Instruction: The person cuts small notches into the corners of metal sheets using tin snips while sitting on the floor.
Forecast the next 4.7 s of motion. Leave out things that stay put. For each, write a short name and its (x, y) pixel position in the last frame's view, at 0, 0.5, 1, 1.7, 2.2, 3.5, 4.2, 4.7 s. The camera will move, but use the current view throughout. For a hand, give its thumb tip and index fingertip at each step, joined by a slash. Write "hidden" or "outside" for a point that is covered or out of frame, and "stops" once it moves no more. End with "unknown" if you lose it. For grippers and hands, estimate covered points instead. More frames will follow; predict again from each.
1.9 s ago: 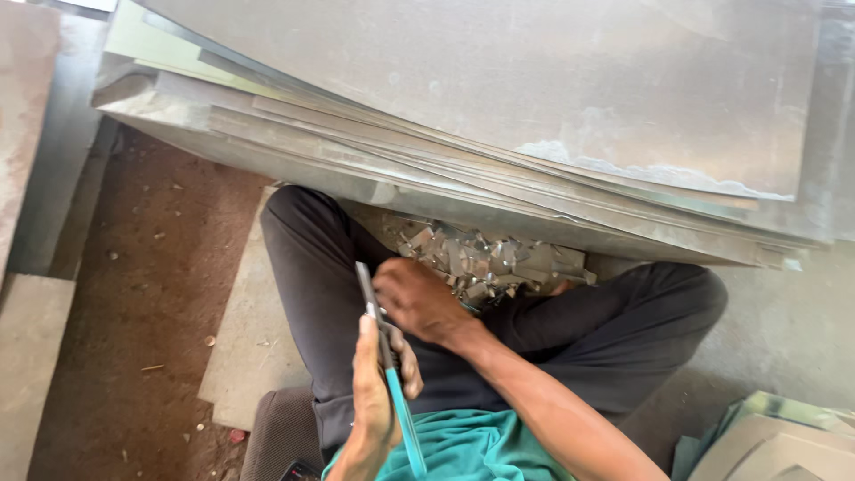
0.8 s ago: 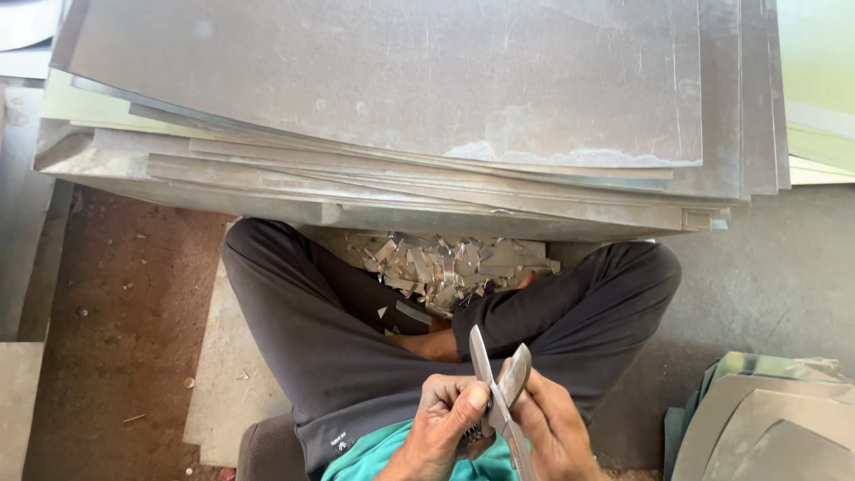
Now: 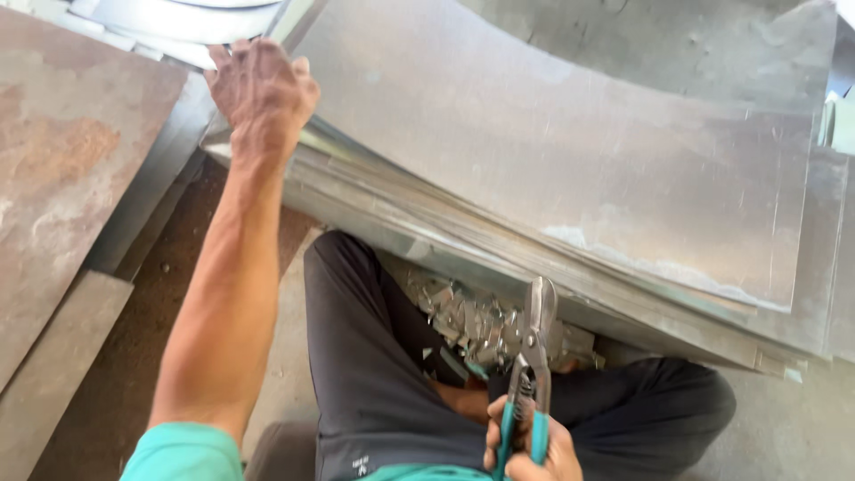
tin snips with teal handles: (532, 374) (503, 368) (482, 348) (486, 384) (504, 379) (456, 324) (531, 424) (537, 456)
curved metal sheet: (554, 154) (539, 144) (477, 161) (533, 161) (533, 161) (446, 137) (548, 133) (564, 149)
left hand: (294, 69)/(268, 53) (371, 278)/(369, 271) (354, 299)/(354, 287) (435, 366)/(476, 397) (388, 319)/(381, 315) (362, 282)/(331, 285) (345, 152)/(359, 189) (534, 285)/(520, 316)
right hand: (513, 463)/(488, 408) (505, 422)/(493, 419) (517, 418)/(481, 394) (534, 457)/(531, 448) (522, 421)/(515, 391) (500, 355)/(463, 333) (564, 472)/(556, 444) outside

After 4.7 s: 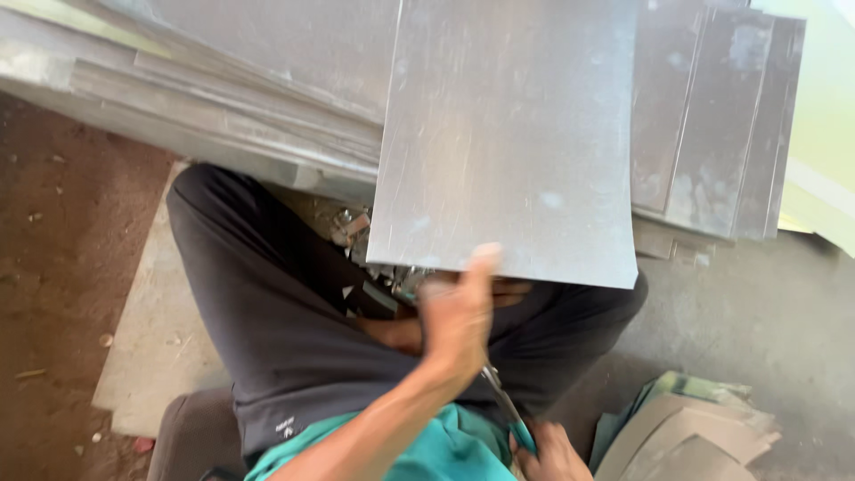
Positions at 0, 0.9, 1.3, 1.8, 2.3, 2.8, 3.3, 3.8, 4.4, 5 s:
tin snips with teal handles: (500, 394) (524, 387) (490, 396) (503, 411) (553, 467) (582, 473) (568, 411) (590, 381) (533, 363) (538, 371)
curved metal sheet: (514, 80) (495, 91) (567, 92) (567, 92) (567, 92) (567, 92) (567, 92) (523, 69) (487, 103) (528, 120)
left hand: (486, 250)/(473, 288) (440, 284)/(449, 273) (468, 347)/(493, 386) (479, 365)/(512, 419) (532, 424)/(521, 473) (576, 449)/outside (560, 385)/(584, 411) (433, 277)/(439, 265) (429, 269)/(440, 252) (444, 206)/(427, 256)
right hand: (523, 441)/(526, 419) (551, 445)/(542, 402) (489, 472)/(497, 473) outside (594, 457)/(571, 413) outside/(580, 462) (565, 469)/(564, 442) (564, 446)/(567, 428) (571, 433)/(556, 398) (589, 448)/(579, 434)

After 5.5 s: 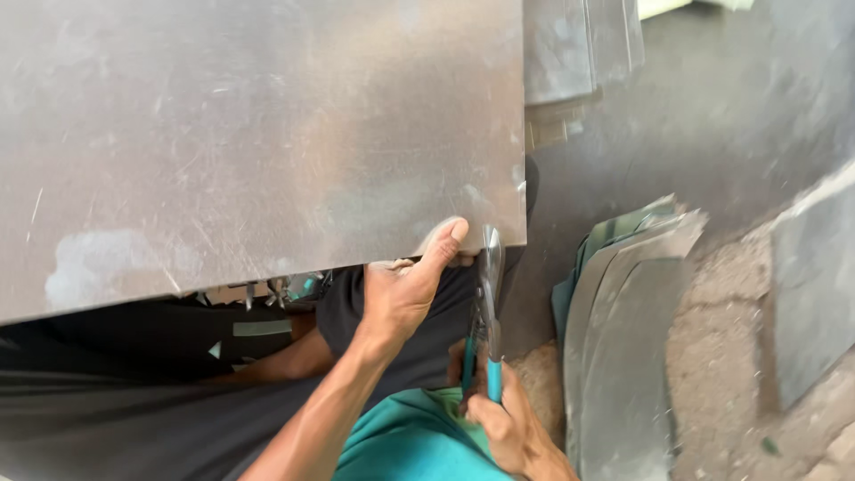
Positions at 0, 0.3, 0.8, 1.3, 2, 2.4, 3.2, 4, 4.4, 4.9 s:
tin snips with teal handles: (489, 318) (487, 308) (481, 316) (426, 364) (412, 355) (397, 362) (474, 316) (480, 309) (493, 346) (451, 360)
curved metal sheet: (200, 114) (247, 129) (211, 133) (10, 178) (67, 184) (58, 186) (100, 140) (238, 128) (137, 121) outside
left hand: (458, 233)/(457, 226) (464, 227)/(460, 219) (449, 228)/(445, 225) (251, 377)/(227, 319) (232, 382)/(224, 330) (228, 390)/(224, 331) (328, 276)/(318, 244) (461, 250)/(454, 242) (461, 267)/(433, 264) (416, 353)/(370, 290)
right hand: (480, 413)/(463, 375) (482, 386)/(474, 346) (480, 390)/(471, 381) (490, 435)/(441, 386) (489, 427)/(433, 371) (448, 428)/(437, 409) (470, 398)/(458, 380) (473, 386)/(457, 362) (507, 387)/(510, 352) (478, 421)/(476, 408)

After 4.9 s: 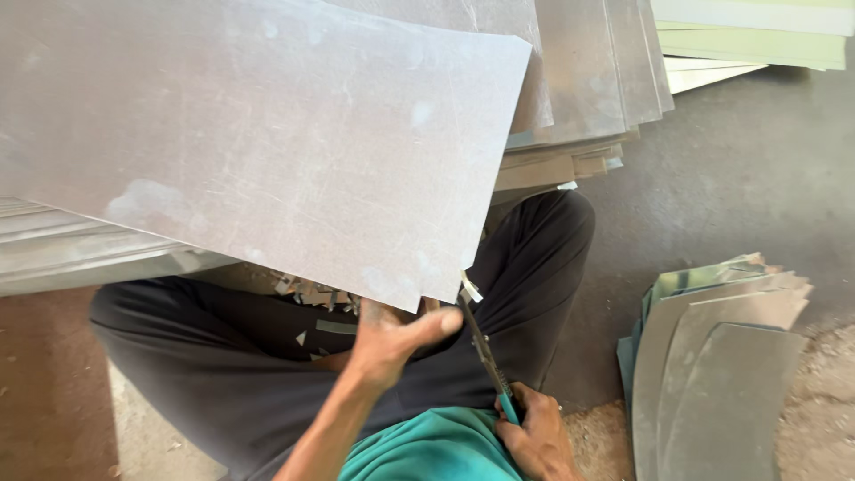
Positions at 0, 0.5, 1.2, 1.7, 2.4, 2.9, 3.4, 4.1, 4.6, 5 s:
tin snips with teal handles: (486, 358) (497, 359) (486, 329) (297, 306) (327, 305) (452, 326) (460, 331) (452, 315) (462, 333) (422, 340)
curved metal sheet: (214, 114) (200, 102) (256, 53) (190, 79) (228, 106) (252, 141) (293, 155) (279, 159) (273, 156) (213, 120)
left hand: (445, 320)/(417, 265) (469, 329)/(438, 263) (126, 291)/(142, 266) (153, 279)/(164, 253) (179, 256)/(184, 254) (349, 261)/(359, 261) (410, 265)/(414, 260) (403, 275)/(405, 267) (396, 279)/(399, 278) (249, 302)/(252, 294)
right hand: (503, 419)/(504, 409) (509, 414)/(510, 399) (480, 396)/(467, 381) (313, 378)/(304, 352) (354, 354)/(354, 354) (452, 401)/(438, 360) (455, 404)/(449, 343) (449, 382)/(445, 352) (452, 382)/(447, 350) (468, 368)/(460, 332)

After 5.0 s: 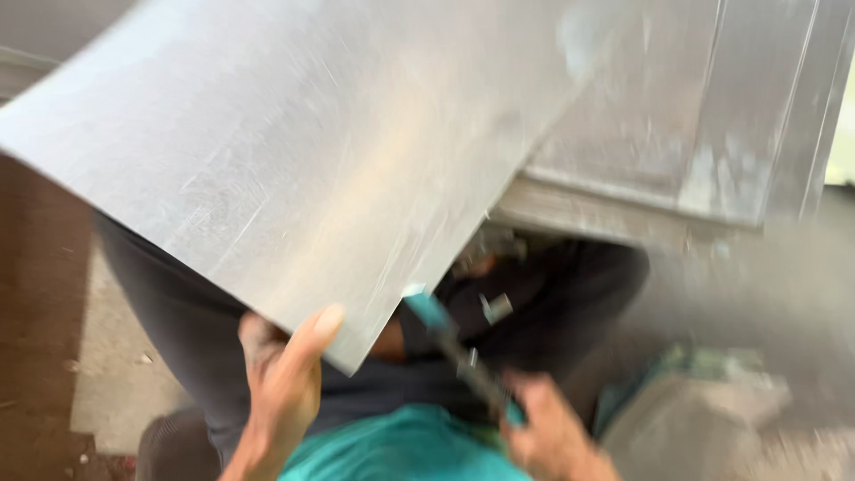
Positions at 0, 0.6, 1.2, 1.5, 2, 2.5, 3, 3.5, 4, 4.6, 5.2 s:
tin snips with teal handles: (472, 367) (496, 354) (434, 327) (425, 330) (438, 330) (464, 354) (462, 353) (506, 395) (528, 373) (521, 365) (535, 368)
curved metal sheet: (361, 87) (235, 148) (148, 152) (94, 149) (121, 156) (268, 123) (280, 114) (344, 113) (455, 126) (589, 140) (583, 135)
left hand: (346, 313)/(344, 298) (393, 369)/(373, 316) (292, 327)/(244, 268) (270, 333)/(232, 273) (280, 341)/(241, 280) (368, 306)/(355, 277) (376, 306)/(365, 284) (452, 351)/(424, 300) (429, 309)/(425, 296) (525, 297)/(538, 296) (538, 303)/(534, 296)
right hand: (516, 412)/(516, 373) (501, 428)/(488, 398) (458, 401)/(421, 337) (450, 403)/(416, 341) (460, 385)/(456, 381) (484, 447)/(453, 357) (464, 417)/(454, 401) outside/(486, 434) (526, 451)/(510, 430) (540, 468)/(514, 412) (537, 441)/(528, 431)

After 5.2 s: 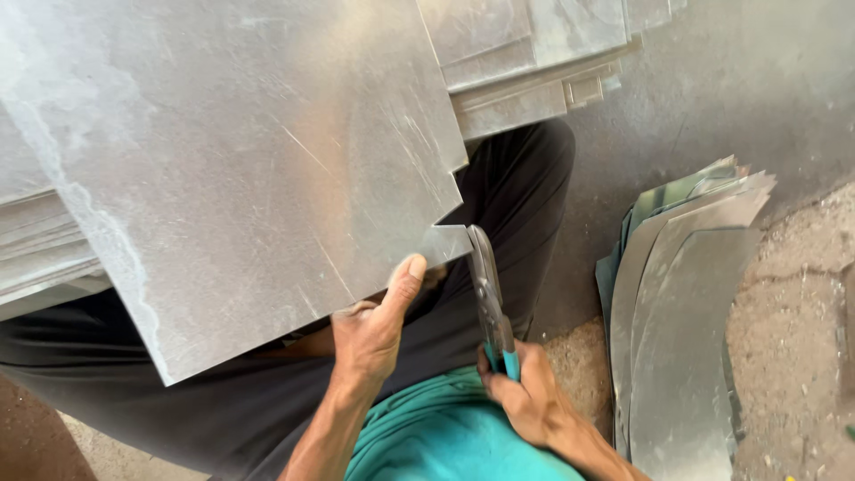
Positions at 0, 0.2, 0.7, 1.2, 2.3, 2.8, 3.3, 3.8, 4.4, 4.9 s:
tin snips with teal handles: (493, 310) (478, 335) (489, 329) (393, 384) (427, 377) (427, 377) (427, 377) (443, 357) (443, 316) (290, 358)
curved metal sheet: (227, 107) (215, 104) (177, 109) outside outside (664, 322) (744, 373) (760, 359) (760, 359) hidden
curved metal sheet: (474, 27) (474, 27) (474, 27) (474, 27) (474, 27) (474, 27) (474, 27) (181, 47) (29, 151) outside
left hand: (418, 269)/(418, 260) (422, 265)/(423, 253) (209, 342)/(207, 323) (217, 390)/(215, 365) (299, 292)/(312, 292) (560, 343)/(539, 377) (551, 314)/(565, 311) (149, 183)/(74, 164) outside outside
right hand: (493, 393)/(487, 384) (487, 417)/(464, 378) (493, 412)/(475, 381) (410, 480)/(391, 445) (485, 260)/(472, 248) outside (661, 372)/(682, 365) (499, 424)/(500, 363) (440, 399)/(420, 388) (281, 465)/(241, 429)

